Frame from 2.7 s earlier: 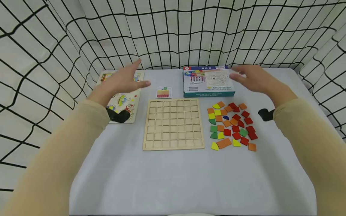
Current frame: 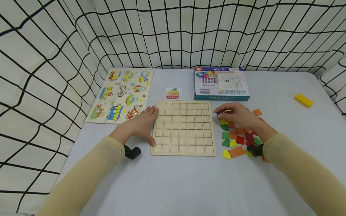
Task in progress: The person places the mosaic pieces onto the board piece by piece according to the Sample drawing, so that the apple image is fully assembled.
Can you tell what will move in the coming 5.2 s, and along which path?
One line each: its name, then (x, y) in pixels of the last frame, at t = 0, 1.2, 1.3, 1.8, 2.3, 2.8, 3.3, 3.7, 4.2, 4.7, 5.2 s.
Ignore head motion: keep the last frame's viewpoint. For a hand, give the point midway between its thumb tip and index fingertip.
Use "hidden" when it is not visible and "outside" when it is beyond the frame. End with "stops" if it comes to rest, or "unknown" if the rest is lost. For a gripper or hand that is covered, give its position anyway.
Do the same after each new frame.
dark blue semicircle tile: (218, 113) (180, 109) (180, 109) (177, 113) stops
right hand: (209, 114) (173, 109) (173, 109) (170, 112) (167, 110) (170, 114) (169, 115) (171, 115) (174, 112) (215, 103) (221, 122)

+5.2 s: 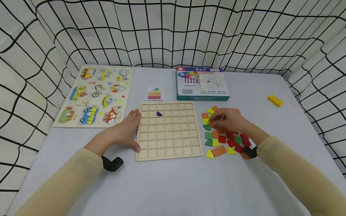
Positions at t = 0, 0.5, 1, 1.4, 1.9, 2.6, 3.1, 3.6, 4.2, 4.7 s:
green quarter-circle tile: (207, 127) (206, 127) (204, 126) (188, 113) (169, 107) stops
green square tile: (208, 136) (208, 136) (208, 136) (208, 136) (208, 136) (208, 136) (208, 136) (208, 136) (208, 136) (197, 119)
right hand: (204, 122) (198, 128) (197, 127) (182, 112) (163, 104) (161, 107) (167, 107) (198, 122) (201, 137) (191, 119)

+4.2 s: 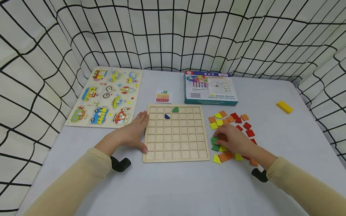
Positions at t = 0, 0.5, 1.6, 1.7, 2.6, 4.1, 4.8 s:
green square tile: (215, 140) (205, 123) (182, 110) stops
green quarter-circle tile: (216, 148) (216, 148) (216, 148) (216, 148) (216, 148) (199, 124) (185, 116)
right hand: (208, 141) (198, 122) (176, 109) (176, 109) (191, 114) (192, 122) (178, 113)

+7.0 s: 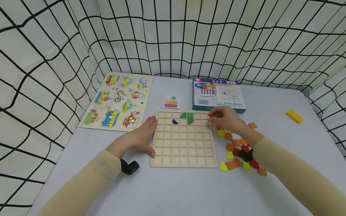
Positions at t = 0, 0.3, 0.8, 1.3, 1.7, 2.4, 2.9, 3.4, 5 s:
green square tile: hidden (254, 154) (254, 153) (256, 153) (241, 140) (189, 121) (183, 122) stops
right hand: (202, 118) (225, 128) (243, 152) (246, 153) (232, 140) (183, 118) (177, 119) (178, 123) (223, 133)

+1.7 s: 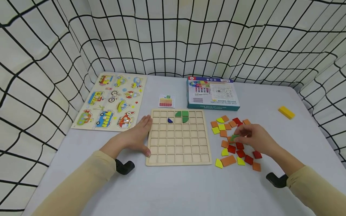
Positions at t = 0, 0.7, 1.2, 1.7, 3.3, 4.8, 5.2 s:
green square tile: (235, 137) (183, 120) (178, 120) stops
yellow quarter-circle tile: (220, 120) (220, 120) (220, 120) (220, 120) (220, 120) (194, 118) (170, 122)
right hand: (226, 138) (178, 117) (172, 118) (173, 122) (218, 131) (189, 117) (165, 121)

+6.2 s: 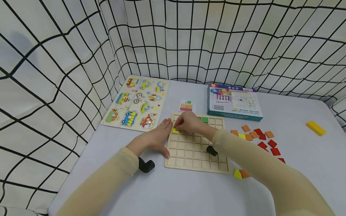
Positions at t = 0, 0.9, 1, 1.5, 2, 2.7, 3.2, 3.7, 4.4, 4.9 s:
yellow square tile: (242, 137) (242, 137) (242, 137) (242, 137) (242, 136) (187, 130) (183, 131) stops
right hand: (169, 129) (221, 126) (228, 128) (233, 136) (231, 135) (182, 128) (176, 128) (176, 129) (217, 127) (233, 153)

